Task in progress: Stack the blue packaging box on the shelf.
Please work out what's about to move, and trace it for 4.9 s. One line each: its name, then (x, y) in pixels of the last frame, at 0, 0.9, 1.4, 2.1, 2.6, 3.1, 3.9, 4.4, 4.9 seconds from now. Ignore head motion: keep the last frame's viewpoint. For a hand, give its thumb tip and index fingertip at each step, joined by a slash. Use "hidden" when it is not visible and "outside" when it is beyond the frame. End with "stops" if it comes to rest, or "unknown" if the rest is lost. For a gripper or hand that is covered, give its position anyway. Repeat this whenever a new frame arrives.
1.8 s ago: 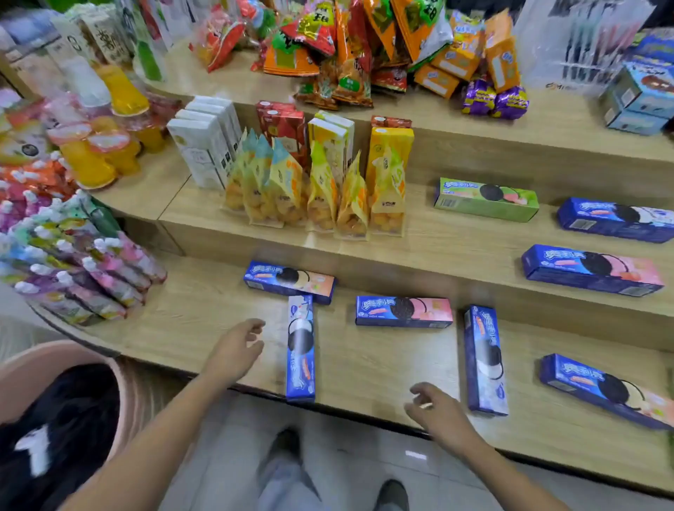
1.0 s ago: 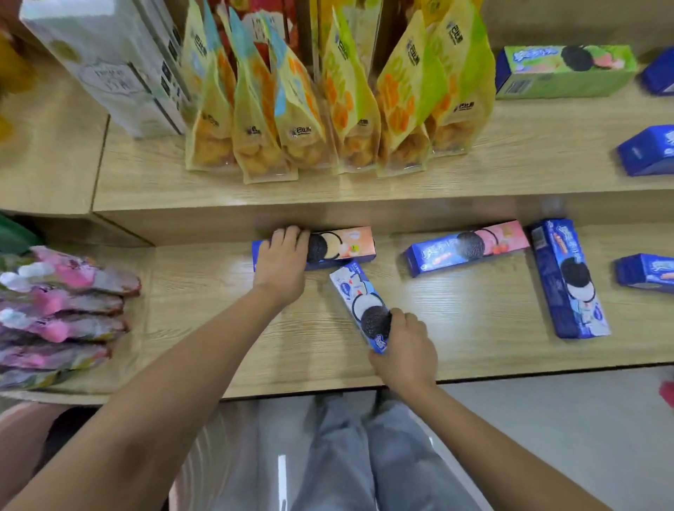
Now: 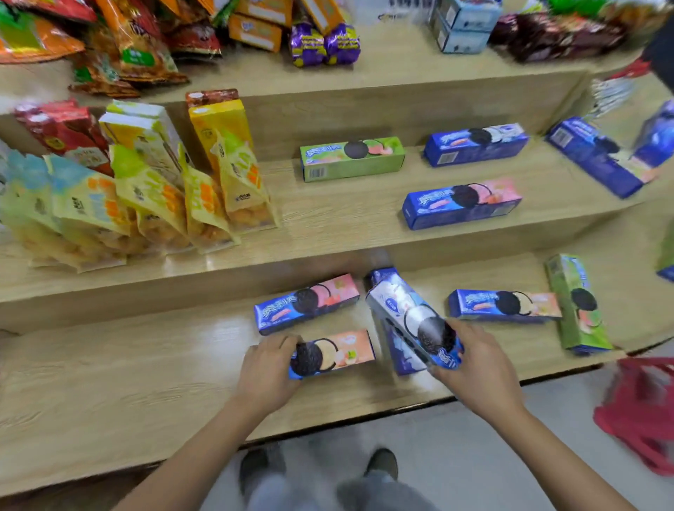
blue and white Oreo box: (415, 321) (409, 263) (422, 191) (493, 148) (486, 163) stops
blue and peach Oreo box: (314, 356) (342, 365) stops
blue and pink Oreo box: (462, 202) (462, 202) (462, 202) (462, 202) (462, 202) (462, 202) (462, 202) (441, 214) (342, 289)
left hand: (295, 376)/(299, 346) (335, 396)/(339, 356) (378, 211)/(368, 177) (467, 170)/(459, 136) (456, 184)/(442, 155) (457, 180)/(442, 148) (424, 221)/(394, 187) (415, 233)/(394, 203) (303, 324)/(285, 290)
right hand: (427, 368)/(439, 324) (424, 298)/(426, 255) (456, 225)/(444, 179) (517, 166)/(505, 133) (509, 176)/(507, 144) (518, 170)/(523, 140) (528, 185)/(534, 164) (488, 215)/(495, 184) (399, 288)/(391, 259)

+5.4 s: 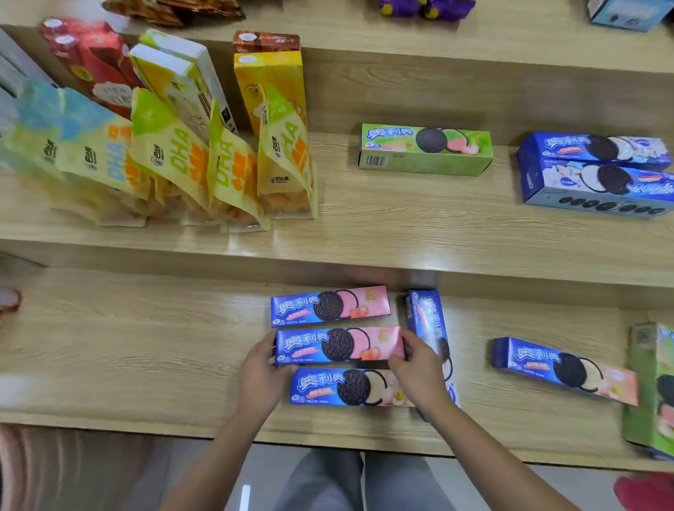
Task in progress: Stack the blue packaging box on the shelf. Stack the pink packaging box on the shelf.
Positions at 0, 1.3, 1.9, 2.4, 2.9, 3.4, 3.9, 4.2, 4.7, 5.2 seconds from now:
blue and peach Oreo box: (353, 388) (351, 387) (331, 399) (430, 356) (518, 318) (519, 317) (501, 332) (490, 351) (480, 389) (513, 363)
blue and white Oreo box: (432, 342) (432, 342) (431, 349) (634, 306) (614, 232) (607, 216) stops
blue and pink Oreo box: (339, 345) (314, 333) stops
blue and peach Oreo box: (567, 370) (564, 368) (567, 371) (567, 371) (567, 371) (567, 371) (567, 371) (561, 369) (560, 332) (507, 319)
left hand: (293, 370)/(295, 331) (334, 424)/(354, 380) (327, 446)/(343, 393) (438, 376)/(452, 331) (539, 338)/(544, 290) (540, 339)/(543, 290) (518, 357)/(521, 308) (505, 374)/(504, 326) (487, 407)/(495, 373) (518, 387)/(524, 349)
right hand: (395, 360)/(386, 340) (530, 386)/(536, 353) (424, 359)/(447, 344) (624, 342)/(637, 285) (623, 254)/(614, 205) (618, 238)/(620, 202) (606, 372)/(604, 332) (581, 391)/(562, 353) (578, 360)/(567, 320) (517, 343)/(509, 302)

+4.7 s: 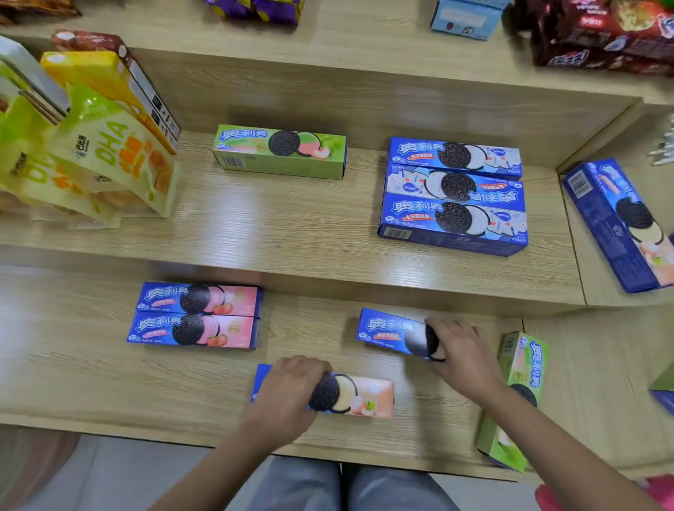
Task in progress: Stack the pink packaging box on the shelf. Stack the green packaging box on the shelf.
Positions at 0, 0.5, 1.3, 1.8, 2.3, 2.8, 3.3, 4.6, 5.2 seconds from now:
blue and peach Oreo box: (324, 392) (372, 367) (376, 362) (375, 347) stops
blue and peach Oreo box: (419, 338) (374, 324) (377, 325) (375, 316) (354, 311) stops
green Oreo box: (515, 398) (515, 398) (515, 398) (515, 398) (515, 398) (516, 401) (500, 399) (664, 404) outside
green Oreo box: (664, 386) (664, 386) (664, 386) (664, 386) (664, 386) (664, 386) (664, 386) outside (618, 405)
left hand: (316, 411)/(333, 377) (367, 391)/(378, 354) (335, 374)/(328, 325) (336, 364)/(321, 323) (418, 390)/(442, 362) (538, 384)/(541, 354) (545, 415)/(518, 353) outside outside
right hand: (429, 366)/(426, 327) (377, 347)/(377, 307) (415, 396)/(421, 335) (417, 371)/(417, 329) (519, 381)/(520, 350) outside outside outside (632, 459)/(617, 384)

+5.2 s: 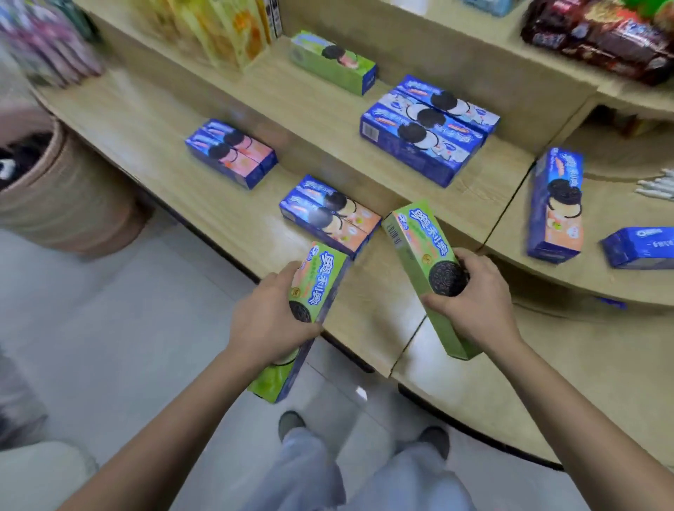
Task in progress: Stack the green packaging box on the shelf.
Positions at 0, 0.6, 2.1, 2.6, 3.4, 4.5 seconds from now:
green Oreo box: (301, 321) (190, 199) (267, 105) (262, 96) (297, 95) (307, 87)
green Oreo box: (438, 279) (295, 172) (315, 85) (323, 77) stops
left hand: (315, 322)/(297, 258) (201, 184)/(182, 147) (280, 86)/(265, 59) (234, 79)/(246, 44) (267, 86)/(268, 53) (258, 78)/(260, 49)
right hand: (414, 294)/(438, 250) (266, 174)/(290, 140) (300, 82)/(312, 56) (239, 115)/(274, 98) (305, 113)/(338, 92) (318, 114)/(338, 100)

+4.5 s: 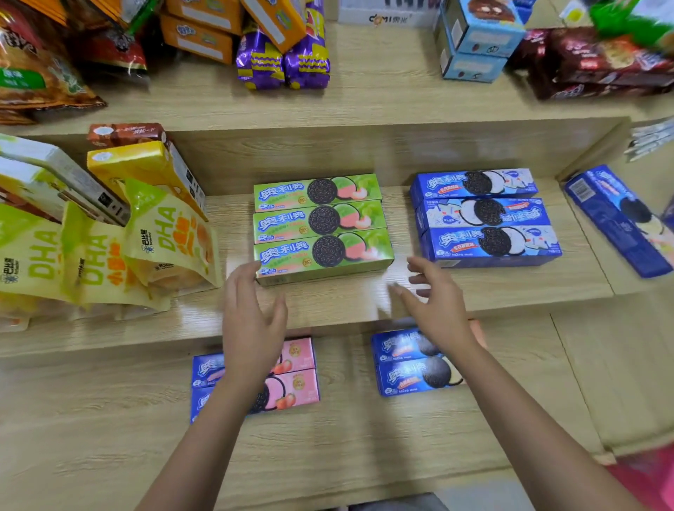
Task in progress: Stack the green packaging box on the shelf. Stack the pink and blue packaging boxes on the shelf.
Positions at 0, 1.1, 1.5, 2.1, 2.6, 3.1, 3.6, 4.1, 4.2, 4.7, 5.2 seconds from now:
blue and peach Oreo box: (623, 219) (623, 219) (623, 219) (626, 221) (601, 226) (659, 270) (606, 467) outside outside (433, 432) (442, 418)
blue and pink strawberry Oreo box: hidden outside outside outside outside outside (666, 332) (542, 412) (507, 392) (442, 352) (551, 368)
left hand: (280, 298)/(262, 265) (659, 417)/outside outside (624, 231)/(668, 200) (608, 224)/(624, 204) outside/(673, 249) outside/(616, 459) outside outside (437, 456)/(421, 421) (450, 451)/(437, 410)
right hand: (395, 290)/(403, 259) outside outside outside outside outside outside (563, 445)/(553, 407) (528, 425)/(517, 387) (467, 390)/(463, 344) (561, 397)/(568, 363)

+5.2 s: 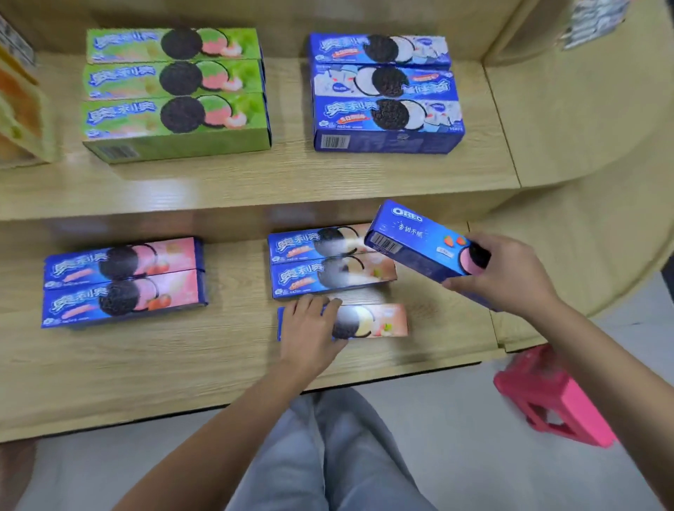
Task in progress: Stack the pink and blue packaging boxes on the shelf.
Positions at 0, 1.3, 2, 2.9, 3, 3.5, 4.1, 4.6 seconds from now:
blue and peach Oreo box: (342, 321) (297, 317) stops
blue and pink strawberry Oreo box: (437, 253) (278, 300) (38, 386) (85, 361) (93, 362) (98, 372) (101, 359) outside
left hand: (342, 349)/(333, 312) (242, 339)/(212, 274) (18, 416)/outside (60, 386)/(44, 336) (65, 387)/(55, 340) (66, 365)/(53, 349) (72, 388)/(66, 348) (87, 379)/(71, 324)
right hand: (444, 282)/(457, 249) (299, 326)/(297, 270) (158, 368)/(171, 346) (179, 369)/(188, 327) (185, 367)/(191, 328) (185, 337)/(208, 331) (201, 372)/(196, 327) (108, 370)/(100, 310)

